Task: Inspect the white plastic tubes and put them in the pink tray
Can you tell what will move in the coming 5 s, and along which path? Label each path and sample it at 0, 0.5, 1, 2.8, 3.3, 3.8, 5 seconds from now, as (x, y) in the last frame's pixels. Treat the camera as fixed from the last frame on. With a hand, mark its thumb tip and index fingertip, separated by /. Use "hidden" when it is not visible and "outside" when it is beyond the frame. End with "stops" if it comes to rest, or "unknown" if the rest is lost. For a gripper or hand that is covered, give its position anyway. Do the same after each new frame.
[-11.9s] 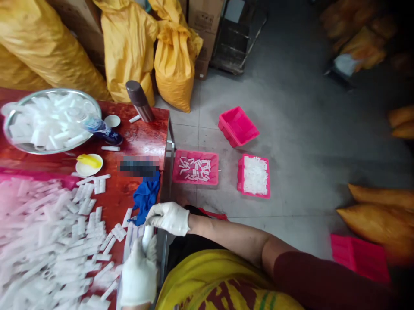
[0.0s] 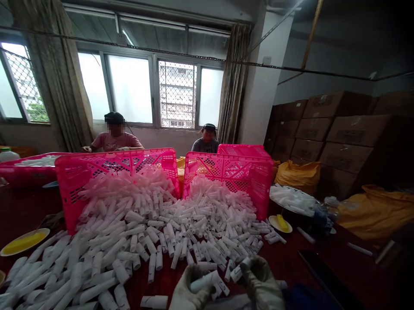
white plastic tube: (204, 282) (212, 283) (223, 284) (225, 290) outside outside hidden
white plastic tube: (154, 301) (154, 301) (154, 301) (154, 301) (154, 301) (165, 293) (205, 289)

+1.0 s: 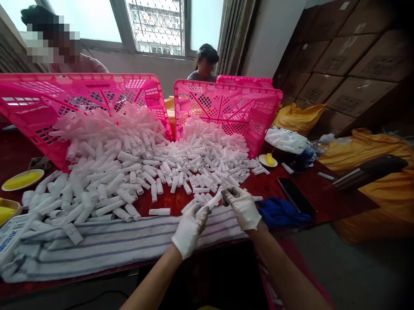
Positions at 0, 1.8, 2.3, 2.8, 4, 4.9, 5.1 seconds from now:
white plastic tube: (213, 201) (215, 204) (255, 215) (293, 226) hidden hidden hidden
white plastic tube: (160, 212) (160, 212) (160, 212) (165, 208) (198, 204) (219, 203) (219, 199)
right hand: (222, 189)/(223, 194) (217, 201)/(217, 200) unknown

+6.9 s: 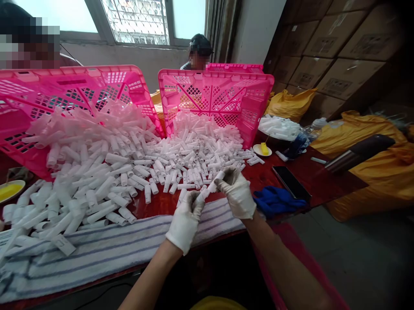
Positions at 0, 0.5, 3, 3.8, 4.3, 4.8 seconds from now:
white plastic tube: hidden hidden (187, 197) (202, 200) (207, 200) hidden
left hand: (203, 200)/(202, 197) (200, 202)/(199, 195) (186, 199)/(186, 189) (201, 206)/(199, 195) (208, 204)/(211, 203) (183, 189)/(184, 184)
right hand: (215, 178)/(223, 174) (207, 184)/(209, 189) (217, 180)/(218, 174) (207, 181)/(200, 185) (213, 191)/(212, 196) (262, 192)/(263, 192)

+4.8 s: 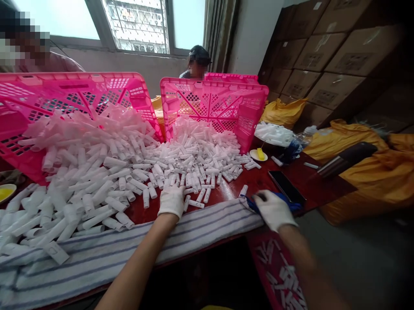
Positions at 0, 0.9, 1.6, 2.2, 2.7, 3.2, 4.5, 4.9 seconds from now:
white plastic tube: (186, 203) (182, 202) (196, 198) (193, 201) (276, 232) hidden hidden hidden
white plastic tube: hidden hidden hidden hidden hidden (176, 197) (203, 205) (204, 202)
left hand: (183, 194)/(184, 189) (186, 206)/(181, 200) (197, 206)/(194, 202) (195, 205)/(192, 199) (188, 205)/(186, 202) (178, 196)/(175, 196) (204, 212)/(200, 202) (206, 210)/(201, 201)
right hand: (260, 196)/(261, 196) (208, 187)/(204, 184) (203, 184)/(205, 182) (200, 189)/(201, 192) (253, 209)/(257, 207) unknown

